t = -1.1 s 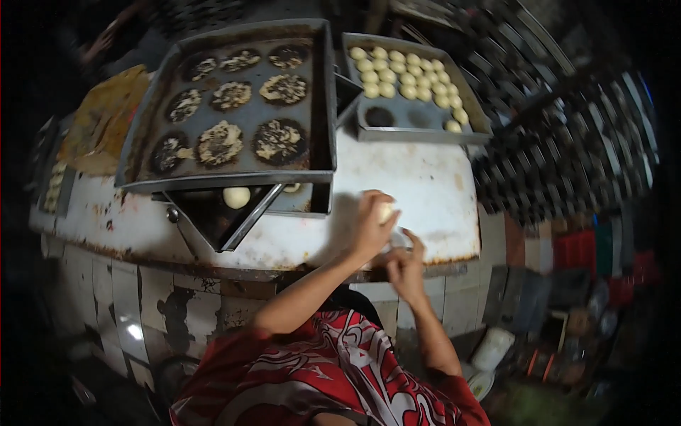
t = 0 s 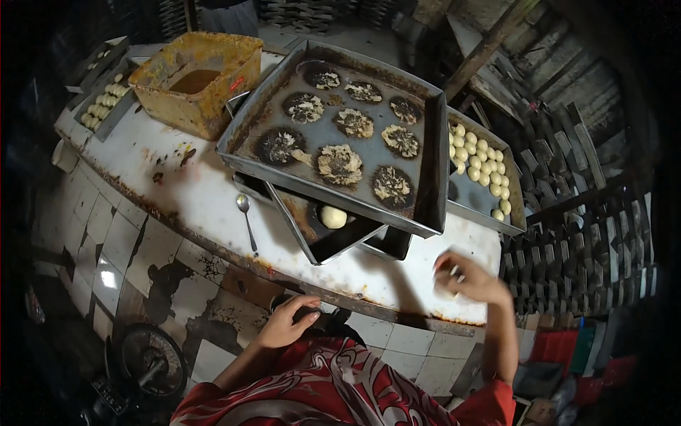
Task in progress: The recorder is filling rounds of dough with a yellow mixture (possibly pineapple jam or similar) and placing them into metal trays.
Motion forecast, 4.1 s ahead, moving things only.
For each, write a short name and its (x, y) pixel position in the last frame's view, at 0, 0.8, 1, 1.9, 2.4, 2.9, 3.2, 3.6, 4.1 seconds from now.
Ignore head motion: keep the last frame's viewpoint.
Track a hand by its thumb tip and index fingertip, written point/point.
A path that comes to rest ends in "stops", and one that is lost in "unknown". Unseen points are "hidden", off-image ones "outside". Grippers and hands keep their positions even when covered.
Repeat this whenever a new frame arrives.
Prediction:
metal baking tray with burnt round patches: (343, 133) (343, 133) (343, 133) (344, 123) (345, 122) (349, 123) (345, 119) (345, 120) (349, 123)
dark greasy rag: hidden (329, 105) (329, 105) (344, 99) (346, 100) (348, 102) (338, 103) (329, 109) (331, 116)
left hand: (318, 317)/(319, 300) (238, 248)/(226, 238) (255, 205)/(243, 189) (325, 185)/(305, 185) (324, 186)/(306, 186) (324, 182)/(306, 182) stops
right hand: (440, 282)/(438, 271) (373, 108)/(375, 104) (335, 102)/(349, 87) (344, 100)/(350, 95) (343, 108)/(351, 93) (347, 95)/(352, 89) (342, 98)/(349, 98) (340, 100)/(344, 101) (345, 120)/(338, 108)

